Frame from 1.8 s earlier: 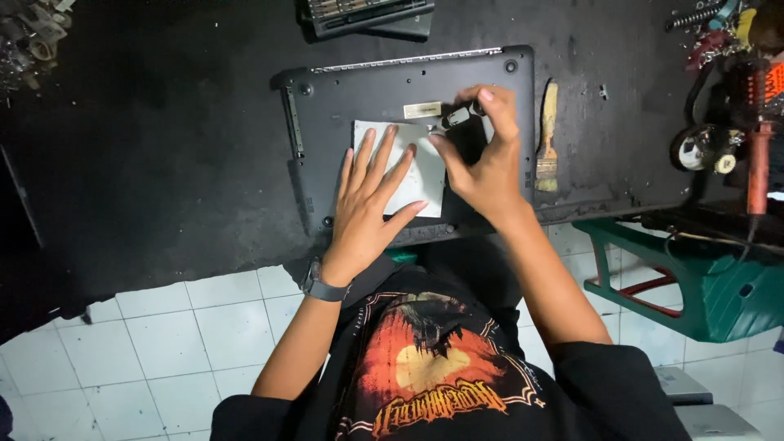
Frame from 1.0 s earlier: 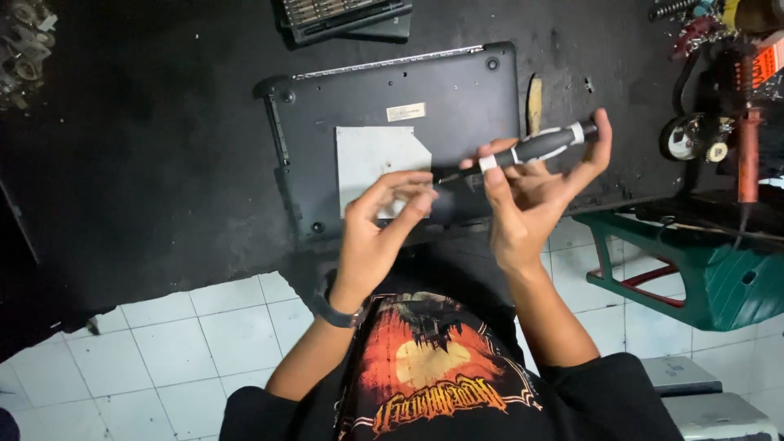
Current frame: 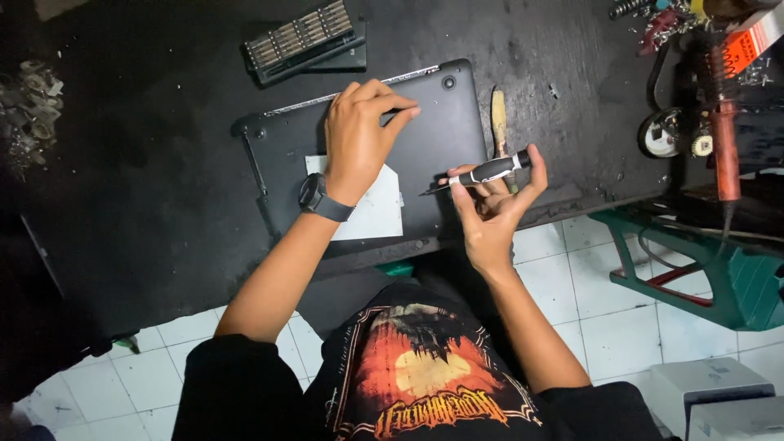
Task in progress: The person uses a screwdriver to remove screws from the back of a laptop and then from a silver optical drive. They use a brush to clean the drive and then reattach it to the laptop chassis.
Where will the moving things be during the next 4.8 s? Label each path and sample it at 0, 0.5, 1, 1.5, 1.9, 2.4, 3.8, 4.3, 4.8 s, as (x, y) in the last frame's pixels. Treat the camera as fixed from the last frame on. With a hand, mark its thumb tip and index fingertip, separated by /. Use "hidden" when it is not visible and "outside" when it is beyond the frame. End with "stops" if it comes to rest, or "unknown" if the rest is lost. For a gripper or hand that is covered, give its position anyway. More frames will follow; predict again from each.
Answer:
black and white screwdriver: (483, 173) (483, 176) (482, 179) (480, 178) (354, 24) (297, 31) outside (493, 151) (467, 159)
slim optical drive: (360, 201) (360, 201) (360, 201) (360, 201) (360, 201) (360, 201) (360, 201) (357, 194) (359, 179)
silver drive cover plate: (360, 201) (360, 201) (360, 201) (360, 201) (360, 201) (360, 201) (360, 201) (357, 194) (359, 179)
screwdriver bit case: (300, 40) (300, 40) (300, 40) (300, 40) (300, 40) (287, 45) outside (388, 30) hidden
left hand: (415, 109)/(415, 106) (436, 102)/(433, 100) (432, 97)/(427, 104) (352, 42)/(352, 49) (199, 84)/(207, 83) (194, 94)/(201, 91) (283, 38)/(293, 37) (353, 243)/(366, 197) (383, 202)/(381, 164)
right hand: (458, 183)/(525, 150) (459, 187)/(524, 151) (457, 190)/(520, 155) (457, 191)/(522, 150) (346, 54)/(353, 21) (308, 78)/(299, 22) (440, 5)/outside (481, 155)/(487, 125) (445, 165)/(525, 131)

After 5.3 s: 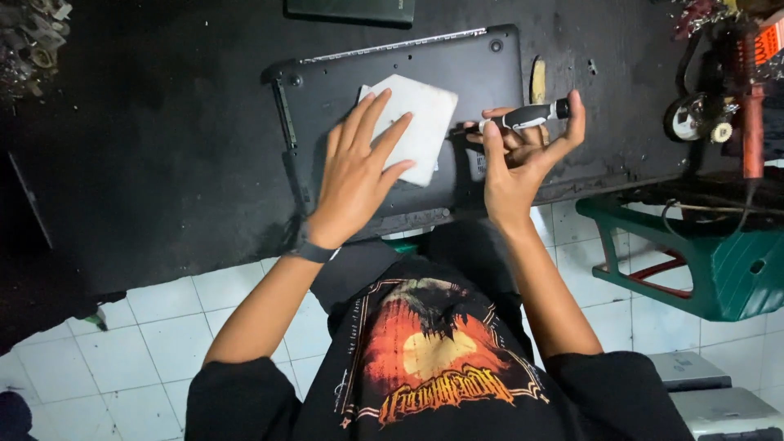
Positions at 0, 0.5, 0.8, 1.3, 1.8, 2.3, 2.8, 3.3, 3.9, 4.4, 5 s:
black and white screwdriver: (517, 119) (515, 136) (512, 143) (456, 166) (448, 168) (423, 190) (417, 186) (418, 187) (421, 189) (422, 187) (476, 160)
left hand: (411, 163)/(409, 117) (416, 146)/(423, 103) (420, 142)/(418, 99) (412, 134)/(414, 95) stops
right hand: (491, 125)/(573, 99) (491, 138)/(562, 119) (491, 145)/(564, 132) (435, 173)/(484, 148) (429, 175)/(477, 151) (407, 189)/(415, 189) (405, 189)/(421, 183) (408, 188)/(421, 180) (400, 198)/(415, 191) (406, 197)/(428, 186) (454, 168)/(513, 141)

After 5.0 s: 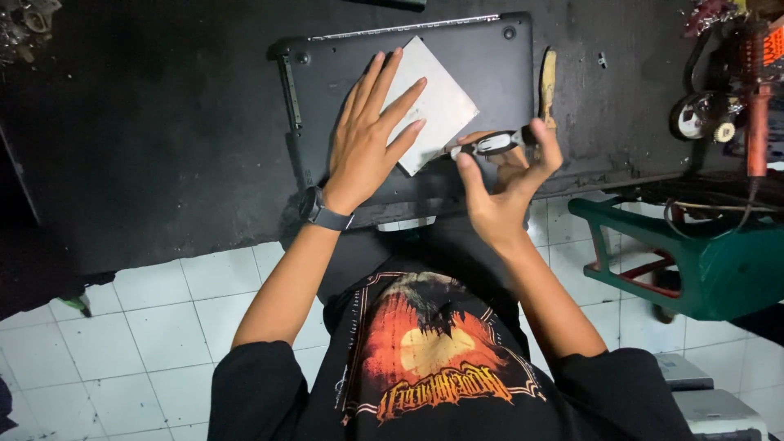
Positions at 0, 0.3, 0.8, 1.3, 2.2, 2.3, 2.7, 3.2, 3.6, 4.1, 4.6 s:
black and white screwdriver: (488, 145) (526, 141) (553, 154) (537, 121) (525, 122) (525, 121) (525, 122) (514, 105) (480, 111) (519, 161) (520, 167)
slim optical drive: (413, 107) (419, 108) (419, 108) (419, 108) (419, 108) (419, 108) (419, 108) (418, 109) (414, 111) (439, 141) (456, 148)
silver drive cover plate: (413, 107) (419, 108) (419, 108) (419, 108) (419, 108) (419, 108) (419, 108) (418, 109) (414, 111) (439, 141) (456, 148)
left hand: (422, 120)/(426, 79) (411, 123)/(419, 109) (456, 164)/(466, 164) (374, 43)/(382, 53) outside outside outside (401, 146)/(364, 98) (398, 145)/(367, 93) (412, 165)/(376, 132) (427, 173)/(411, 138)
right hand: (464, 154)/(527, 125) (496, 147)/(588, 121) (519, 158)/(627, 135) (502, 130)/(604, 99) (502, 132)/(568, 100) (502, 132)/(568, 100) (505, 130)/(569, 100) (489, 108)/(496, 72) (448, 121)/(476, 106) (492, 160)/(496, 179) (484, 164)/(496, 188)

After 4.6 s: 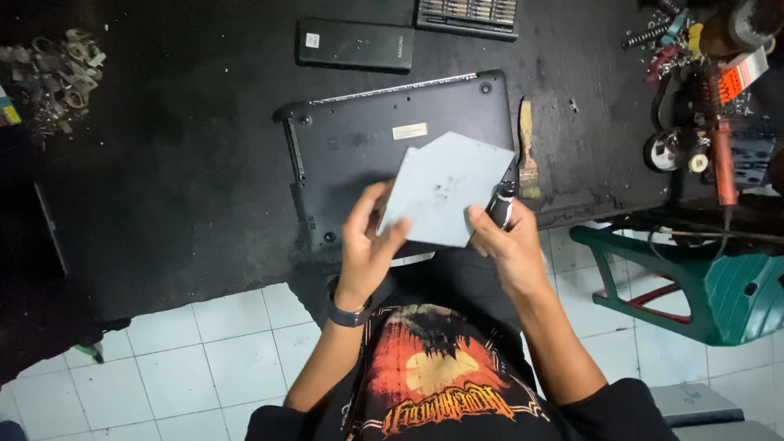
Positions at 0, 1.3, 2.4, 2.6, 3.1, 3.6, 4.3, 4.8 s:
black and white screwdriver: (501, 206) (478, 230) (486, 225) (497, 229) (567, 186) (611, 118) (601, 125) (484, 150)
slim optical drive: (443, 190) (434, 267) (413, 231) (418, 227) (406, 211) (426, 210) (416, 205) (429, 204)
silver drive cover plate: (443, 190) (438, 269) (413, 231) (419, 227) (502, 192) (554, 89) stops
left hand: (415, 216)/(400, 186) (392, 241)/(464, 235) (346, 239)/(379, 197) (359, 232)/(398, 187) (344, 207)/(356, 199) (441, 242)/(423, 199) (413, 232)/(407, 206) (433, 238)/(416, 193)
right hand: (469, 205)/(481, 226) (445, 249)/(450, 221) (444, 239)/(474, 191) (458, 229)/(482, 193) (540, 176)/(529, 179) (590, 105)/(596, 112) (595, 123)/(600, 91) (479, 153)/(476, 131)

